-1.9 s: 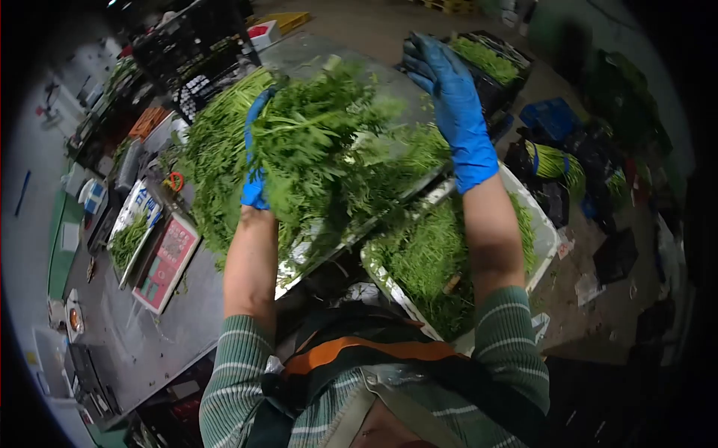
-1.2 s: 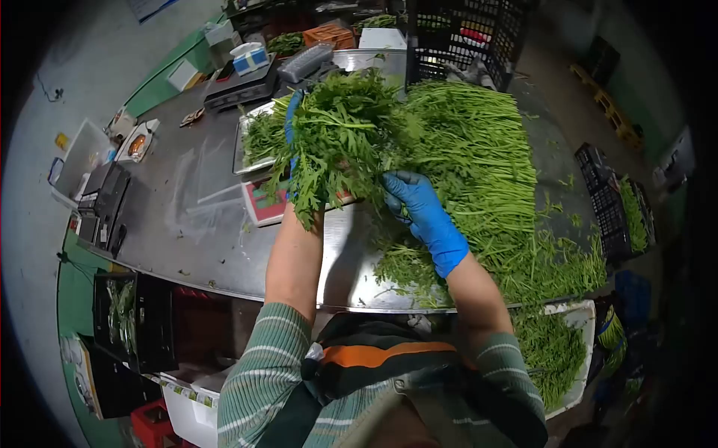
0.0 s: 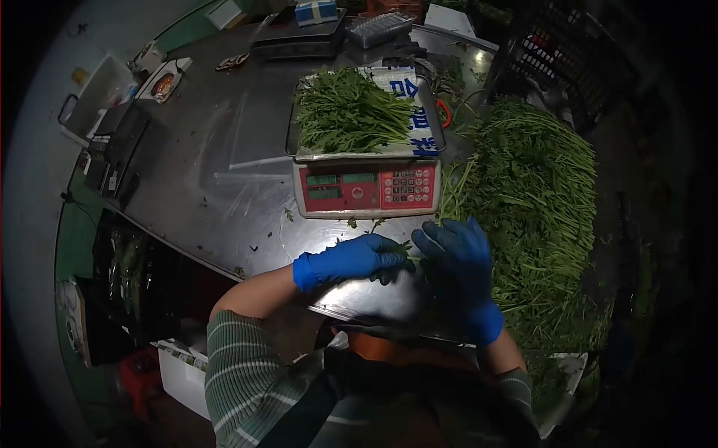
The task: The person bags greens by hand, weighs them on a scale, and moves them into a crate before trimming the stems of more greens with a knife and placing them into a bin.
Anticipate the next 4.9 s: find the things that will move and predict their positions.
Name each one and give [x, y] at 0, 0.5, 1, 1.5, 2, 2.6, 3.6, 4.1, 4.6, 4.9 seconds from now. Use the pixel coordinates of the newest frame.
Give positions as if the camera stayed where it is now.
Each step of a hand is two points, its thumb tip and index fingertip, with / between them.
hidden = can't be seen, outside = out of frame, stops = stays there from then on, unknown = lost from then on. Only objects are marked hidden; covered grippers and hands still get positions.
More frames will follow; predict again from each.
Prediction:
short bunch of leafy greens: [350, 112] [350, 112] [350, 112] [353, 106] [351, 106] [324, 117] stops
large bunch of long-stemmed greens: hidden hidden hidden hidden hidden hidden [565, 135] [575, 126] [564, 116] [568, 130]
left hand: [403, 253]/[404, 264] [393, 274]/[395, 269] [370, 191]/[379, 169] [384, 118]/[389, 113] [409, 131]/[406, 94] [505, 204]/[514, 174] [576, 142]/[556, 123] [572, 140]/[566, 122] [571, 127]/[567, 117] [570, 150]/[571, 112]
right hand: [425, 258]/[420, 239] [424, 149]/[421, 146] [398, 132]/[401, 127] [408, 114]/[406, 110] [594, 312]/[607, 308] [567, 162]/[571, 128] [581, 156]/[585, 141] [605, 135]/[610, 123] [572, 143]/[573, 135] [571, 133]/[573, 132]

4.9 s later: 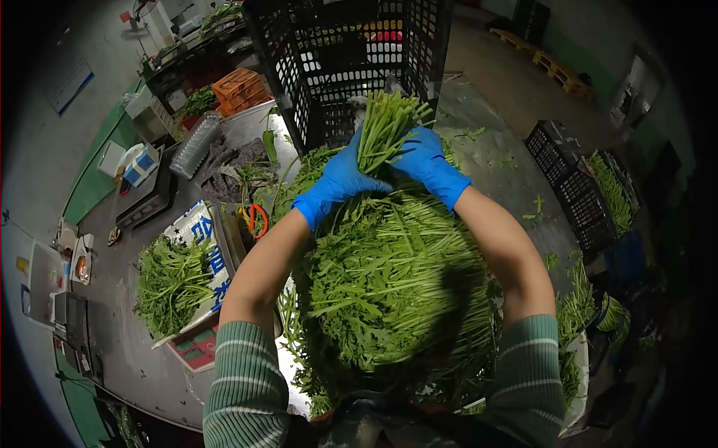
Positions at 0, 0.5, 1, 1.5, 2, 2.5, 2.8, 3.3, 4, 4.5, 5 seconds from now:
large bunch of long-stemmed greens: [372, 155] [313, 144] [180, 228] [184, 284] [293, 388] [447, 298] [445, 359] [422, 385] [404, 405] [403, 410] [397, 407]
left hand: [388, 180]/[367, 127] [317, 145]/[310, 128] [135, 209]/[128, 193] [122, 246]/[111, 234] [233, 410]/[281, 215] [280, 304]/[349, 268] [328, 435]/[398, 387] [384, 419]/[391, 397] [353, 414]/[362, 392] [378, 435]/[388, 403] [347, 407]/[356, 413]
right hand: [377, 156]/[384, 150] [371, 192]/[377, 170] [364, 174]/[370, 155] [220, 331]/[214, 247] outside/[284, 231] [511, 198]/[494, 166] [507, 218]/[493, 195] [497, 305]/[511, 275] [473, 416]/[448, 384] [418, 413]/[403, 399] [506, 410]/[518, 392]

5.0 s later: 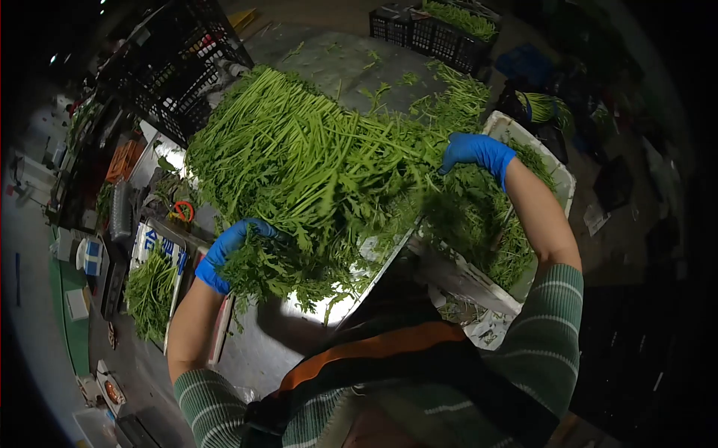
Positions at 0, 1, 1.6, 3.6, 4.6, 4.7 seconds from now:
large bunch of long-stemmed greens: [312, 207] [433, 234] [565, 138] [526, 103] [475, 109] [473, 110]
knife with wooden handle: [505, 224] [505, 224] [506, 240] [508, 217] [491, 209] [491, 209]
left hand: [272, 231]/[285, 234] [441, 254]/[449, 255] [561, 143]/[556, 131] [529, 103]/[525, 102] [458, 88]/[459, 78] [458, 88]/[457, 78]
right hand: [440, 173]/[444, 160] [490, 243]/[482, 239] [500, 253]/[500, 255] [508, 212]/[503, 216] [552, 175]/[541, 173] [550, 182]/[543, 178]

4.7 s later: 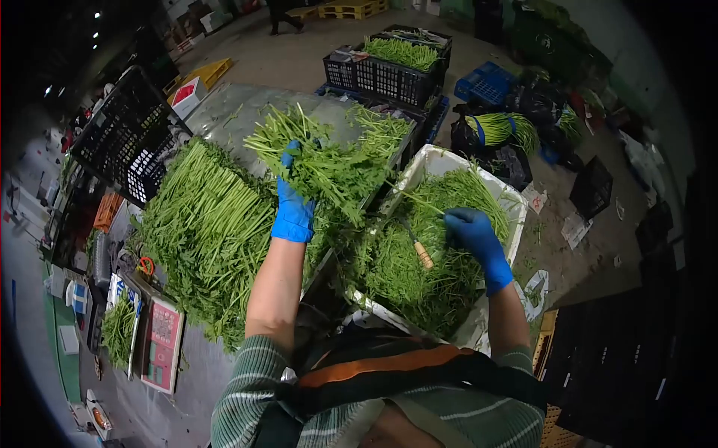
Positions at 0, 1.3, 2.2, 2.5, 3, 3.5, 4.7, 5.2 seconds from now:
large bunch of long-stemmed greens: [323, 166] [434, 215] [404, 144] [419, 152] [431, 188] [433, 208] [405, 136] [436, 124]
left hand: [296, 150]/[306, 136] [376, 228]/[373, 188] [398, 182]/[382, 183] [356, 219]/[347, 212] [342, 228]/[349, 214] [374, 218]/[378, 207] [365, 190]/[389, 189] [375, 207]/[377, 181]
right hand: [444, 220]/[442, 215] [464, 219]/[464, 215] [431, 156]/[440, 136] [456, 154]/[453, 136] [466, 155]/[438, 152] [472, 160]/[440, 150] [437, 105]/[409, 90] [462, 105]/[439, 84]

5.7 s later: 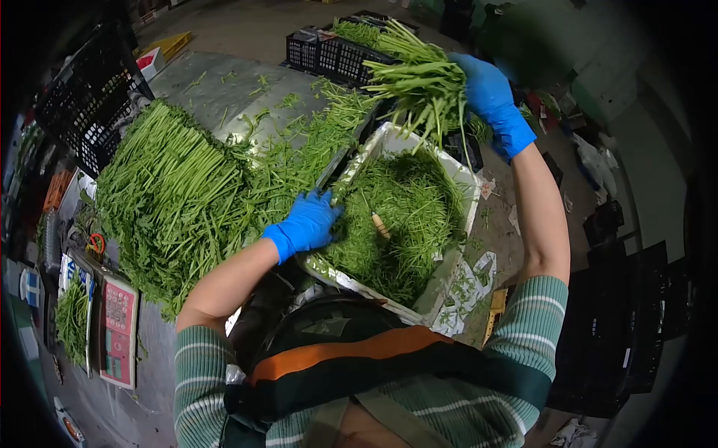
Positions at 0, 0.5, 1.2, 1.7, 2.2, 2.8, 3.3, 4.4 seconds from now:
large bunch of long-stemmed greens: [431, 85] [324, 153] [311, 211] [113, 362] [62, 333] [56, 347] [56, 347] [77, 329]
left hand: [360, 222]/[356, 209] [318, 142]/[342, 136] [217, 240]/[197, 198] [116, 359]/[111, 334] [81, 326]/[57, 304] [47, 349]/[40, 337] [51, 309]/[48, 298] [52, 308]/[52, 304]
right hand: [456, 81]/[449, 67] [355, 182]/[349, 149] [275, 137]/[267, 117] [73, 364]/[61, 339] [89, 360]/[82, 354] [89, 429]/[79, 423] unknown

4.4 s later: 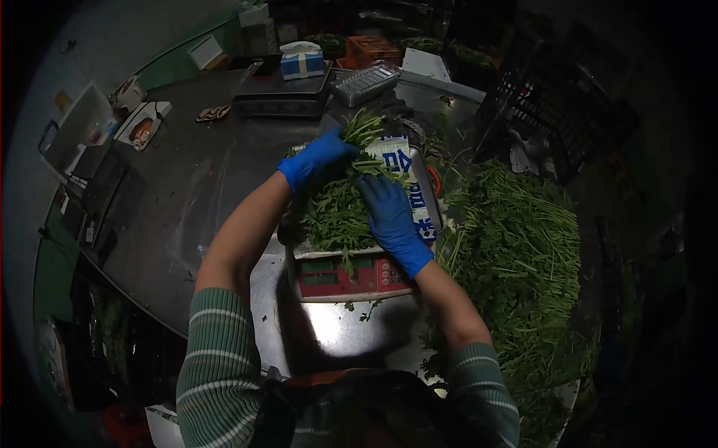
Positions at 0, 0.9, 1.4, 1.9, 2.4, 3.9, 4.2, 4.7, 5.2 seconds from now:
white sheet with blue characters: [399, 174] [399, 174] [399, 174] [399, 174] [400, 190] [305, 164] [160, 227] [168, 264] [168, 270]
small handful of leafy sprigs: [350, 137] [332, 346] stops
clear plastic bag: [245, 179] [245, 179] [245, 179] [245, 179] [245, 179] [245, 179] [245, 179] [185, 207] [198, 203]
left hand: [359, 153]/[357, 145] [352, 347]/[362, 308] [368, 213]/[344, 144] [366, 220]/[345, 166] [383, 217]/[367, 167] [268, 229]/[250, 188] [143, 252]/[141, 234] [142, 285]/[137, 260] [145, 292]/[138, 267]
right hand: [373, 204]/[368, 176] [403, 191]/[403, 178] [353, 168]/[356, 160] [544, 194]/[539, 184] [387, 245]/[390, 226] [398, 202]/[394, 187] [236, 236]/[237, 227] [214, 229]/[218, 226] [220, 223]/[225, 221]

